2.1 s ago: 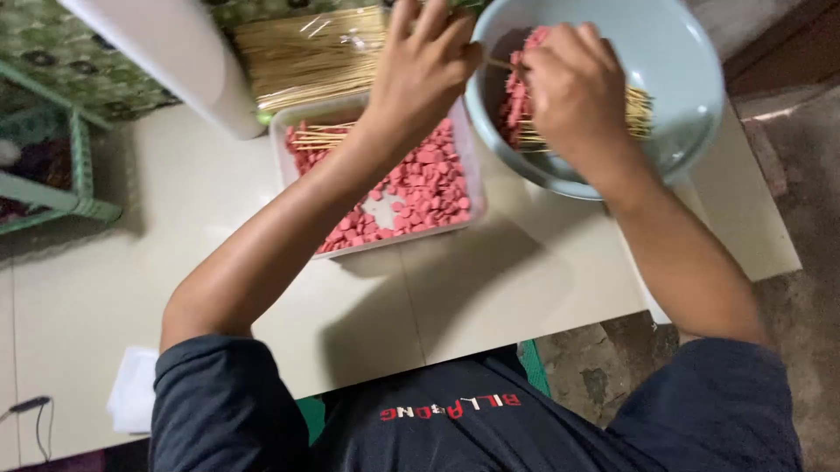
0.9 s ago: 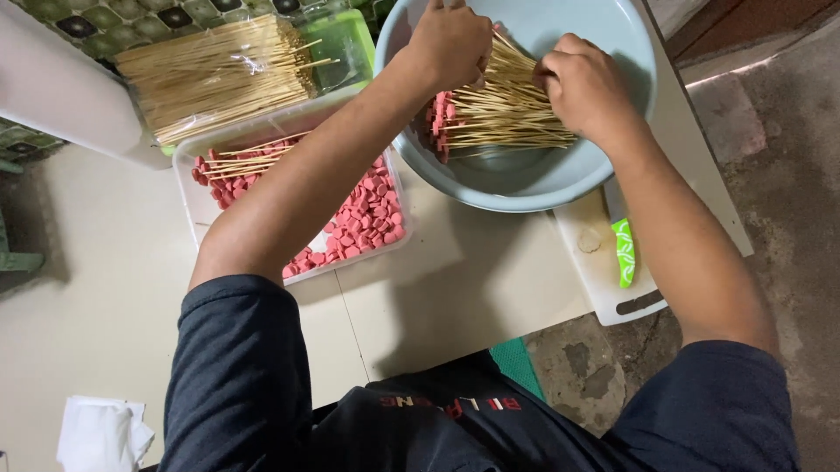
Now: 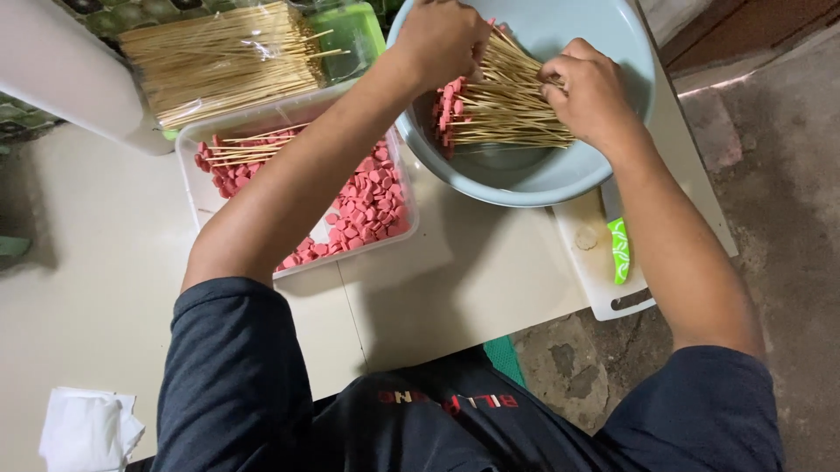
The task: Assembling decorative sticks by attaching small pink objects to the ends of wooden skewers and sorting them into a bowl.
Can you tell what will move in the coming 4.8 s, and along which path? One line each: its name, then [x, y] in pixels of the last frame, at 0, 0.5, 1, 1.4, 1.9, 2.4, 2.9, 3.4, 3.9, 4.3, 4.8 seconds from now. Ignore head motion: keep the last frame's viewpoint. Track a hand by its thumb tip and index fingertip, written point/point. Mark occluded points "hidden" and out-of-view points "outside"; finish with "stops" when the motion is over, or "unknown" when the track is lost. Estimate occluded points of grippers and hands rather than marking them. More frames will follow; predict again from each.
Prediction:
bunch of pink-tipped skewers: hidden hidden [254, 167] [256, 150] [259, 147] [257, 146] [252, 141] [434, 82] [529, 80] [523, 59] [523, 62]
left hand: [474, 77]/[470, 57] [334, 84]/[337, 84] [220, 162]/[225, 151] [236, 150]/[227, 142] [222, 151]/[228, 148] [236, 156]/[222, 156] [221, 132]/[218, 135] [394, 83]/[387, 81] [493, 82]/[489, 76] [494, 65]/[492, 60] [482, 62]/[482, 49]
right hand: [550, 88]/[545, 79] [430, 88]/[420, 79] [286, 148]/[282, 146] [282, 149]/[294, 148] [299, 158]/[300, 149] [284, 146]/[288, 140] [289, 133]/[291, 130] [483, 89]/[480, 84] [564, 92]/[561, 89] [557, 77]/[550, 75] [559, 83]/[549, 78]

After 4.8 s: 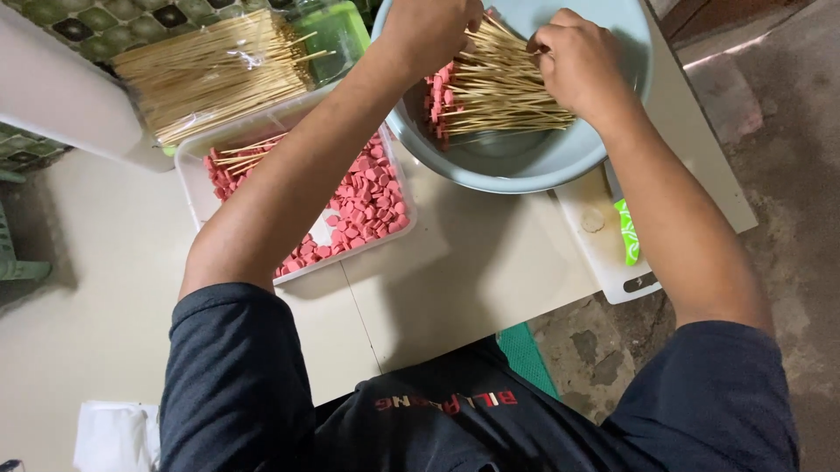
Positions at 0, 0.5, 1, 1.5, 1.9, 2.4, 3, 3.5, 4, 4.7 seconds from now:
bunch of pink-tipped skewers: hidden hidden [269, 137] [287, 138] [282, 140] [266, 135] [260, 134] [266, 120] [272, 129] [264, 133]
left hand: [465, 41]/[463, 26] [354, 67]/[354, 53] [243, 134]/[229, 117] [246, 136]/[248, 135] [241, 145]/[243, 141] [248, 148]/[240, 141] [232, 128]/[231, 133] [245, 133]/[233, 118] [234, 132]/[228, 130] [229, 133]/[220, 136]
right hand: [548, 55]/[536, 51] [462, 62]/[450, 52] [309, 114]/[293, 107] [326, 139]/[321, 124] [318, 130]/[320, 124] [291, 122]/[299, 121] [292, 115]/[293, 115] [301, 104]/[298, 103] [318, 122]/[314, 111] [309, 125]/[304, 112]

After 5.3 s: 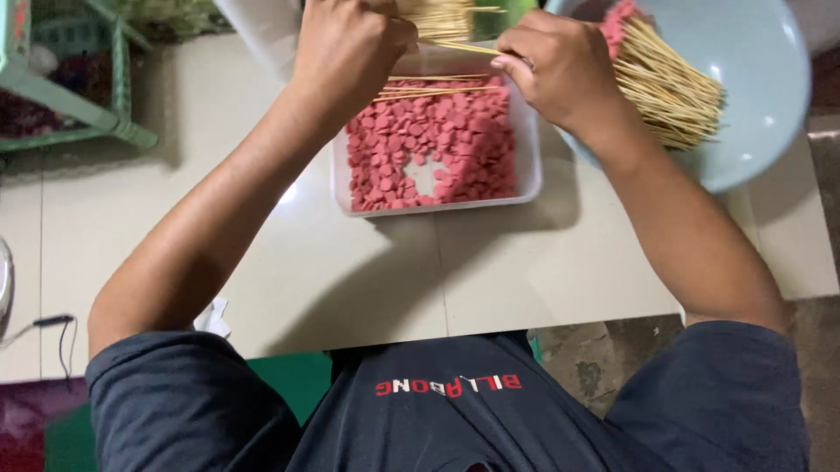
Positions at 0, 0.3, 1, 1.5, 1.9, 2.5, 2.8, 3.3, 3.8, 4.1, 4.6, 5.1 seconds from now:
bunch of pink-tipped skewers: [457, 46] [576, 36] [637, 112] [626, 113] [631, 108] hidden hidden hidden hidden hidden hidden hidden
bunch of pink-tipped skewers: [427, 87] [427, 87] [427, 87] [427, 87] [427, 87] [427, 87] [427, 87] [394, 86] [396, 89] [398, 89] [402, 82] [442, 41]
right hand: [502, 59]/[503, 50] [622, 64]/[621, 58] [684, 132]/[682, 131] [673, 133]/[662, 135] [673, 126]/[668, 119] [602, 80]/[608, 66] [489, 71]/[486, 60] [433, 92]/[432, 72] [430, 96]/[421, 71] [429, 90]/[433, 85] [433, 78]/[439, 82] [486, 38]/[488, 48]

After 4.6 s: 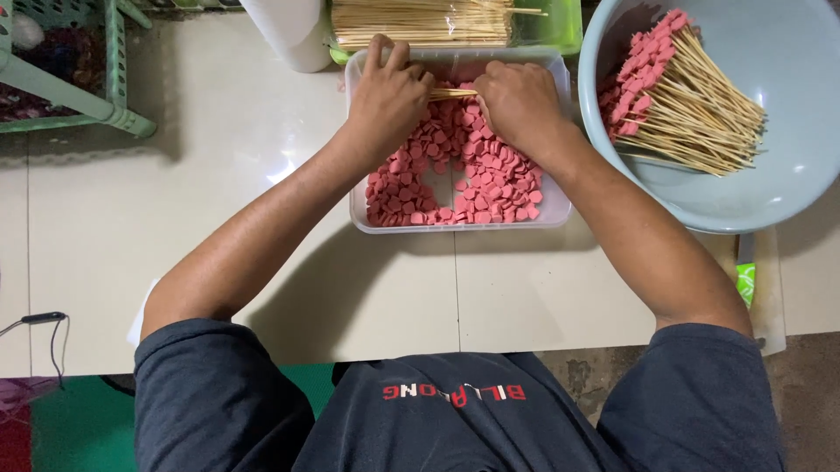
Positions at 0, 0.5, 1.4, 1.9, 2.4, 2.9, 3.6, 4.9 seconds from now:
bunch of pink-tipped skewers: [451, 92] [509, 58] [703, 144] [683, 145] [668, 153] [671, 159] hidden hidden
left hand: [421, 94]/[415, 86] [462, 59]/[464, 36] [677, 118]/[674, 103] [648, 130]/[648, 120] [640, 132]/[645, 123] [646, 135]/[643, 133] [625, 113]/[640, 88] [443, 16]/outside
right hand: [485, 90]/[490, 93] [554, 58]/[554, 68] [752, 147]/[744, 150] [716, 162]/[712, 164] [701, 175]/[698, 171] [700, 180]/[701, 175] [721, 156]/[725, 151] [543, 33]/[539, 12]

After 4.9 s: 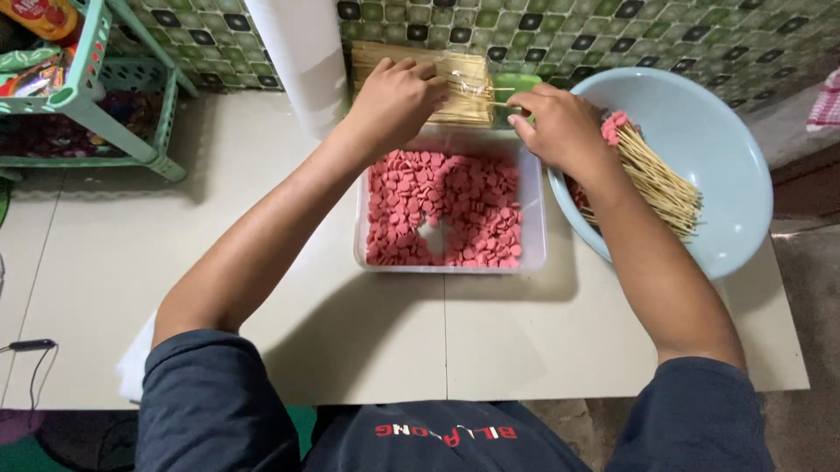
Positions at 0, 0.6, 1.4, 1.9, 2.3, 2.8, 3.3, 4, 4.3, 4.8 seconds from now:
bunch of plain wooden skewers: hidden hidden hidden hidden hidden hidden [468, 85] [491, 85] [513, 86] [559, 87]
left hand: [439, 101]/[437, 88] [426, 79]/[449, 63] [429, 88]/[436, 70] [419, 90]/[436, 72] [430, 92]/[433, 71] [473, 129]/[466, 34] [491, 120]/[473, 47] [476, 93]/[485, 79] [479, 97]/[487, 75] [496, 109]/[495, 70]
right hand: [518, 119]/[514, 104] [504, 104]/[499, 97] [467, 109]/[471, 102] [472, 105]/[473, 95] [468, 103]/[471, 93] [487, 92]/[485, 90] [486, 85]/[492, 88] [530, 82]/[522, 81] [571, 83]/[563, 83] [636, 88]/[628, 78]

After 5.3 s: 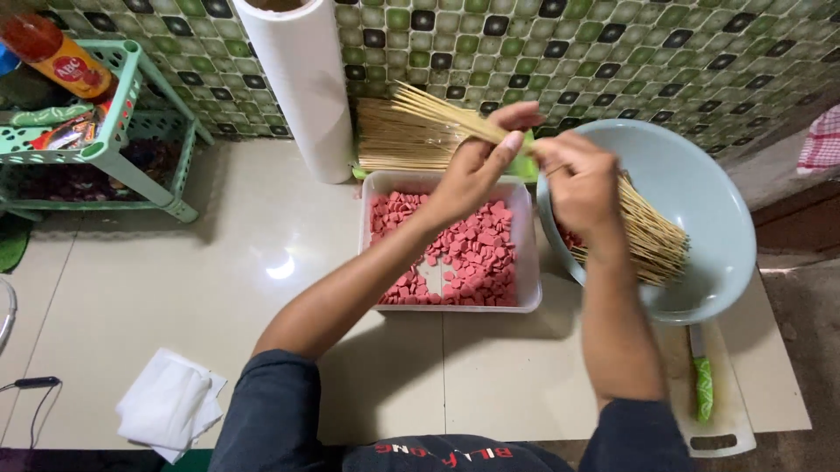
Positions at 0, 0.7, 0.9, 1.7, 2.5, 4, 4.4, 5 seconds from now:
bunch of plain wooden skewers: [479, 127] [397, 148] [435, 157] [485, 192] [496, 204] [518, 217] [520, 220] [466, 177]
single wooden skewer: hidden hidden hidden hidden hidden [588, 196] [587, 203] [606, 205]
left hand: [517, 136]/[534, 107] [430, 175]/[462, 191] [458, 196]/[474, 218] [471, 232]/[475, 192] [482, 233]/[492, 232] [495, 242]/[503, 236] [497, 244]/[506, 238] [462, 205]/[473, 211]
right hand: [539, 147]/[528, 150] [481, 183]/[462, 191] [485, 183]/[469, 202] [471, 200]/[462, 192] [521, 184]/[527, 173] [646, 187]/[638, 172] [646, 195]/[636, 180] [710, 299]/[689, 273]

